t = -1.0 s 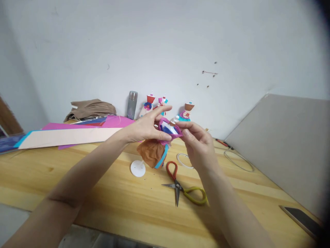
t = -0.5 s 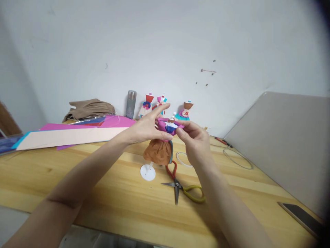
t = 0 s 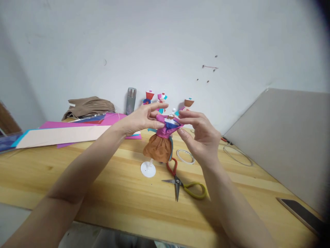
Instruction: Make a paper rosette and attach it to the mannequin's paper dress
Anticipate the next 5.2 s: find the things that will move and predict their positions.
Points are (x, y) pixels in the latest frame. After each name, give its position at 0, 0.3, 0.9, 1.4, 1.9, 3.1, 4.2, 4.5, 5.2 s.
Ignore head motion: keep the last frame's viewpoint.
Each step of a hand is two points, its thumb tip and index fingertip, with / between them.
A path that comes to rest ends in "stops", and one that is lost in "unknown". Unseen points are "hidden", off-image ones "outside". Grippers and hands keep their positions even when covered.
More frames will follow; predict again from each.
small mannequin in pink and brown paper dress: (161, 142) (161, 143) (162, 144) (163, 149) (165, 149) (164, 150) (164, 147) (162, 146) (160, 144)
paper rosette with blue band: (171, 150) (171, 150) (168, 154) (170, 159) (172, 154) (171, 158) (170, 151) (168, 152) (156, 205)
left hand: (166, 128)/(170, 106) (171, 135)/(175, 106) (172, 134)/(177, 108) (172, 142)/(187, 110) (179, 133)/(180, 130) (170, 137)/(167, 133) (164, 126)/(162, 129) (164, 126)/(162, 128) (164, 123)/(163, 123)
right hand: (178, 129)/(179, 123) (179, 128)/(179, 130) (180, 132)/(179, 125) (179, 136)/(177, 135) (179, 132)/(179, 133) (180, 129)/(181, 133) (177, 128)/(177, 133) (178, 128)/(177, 134) (175, 126)/(173, 133)

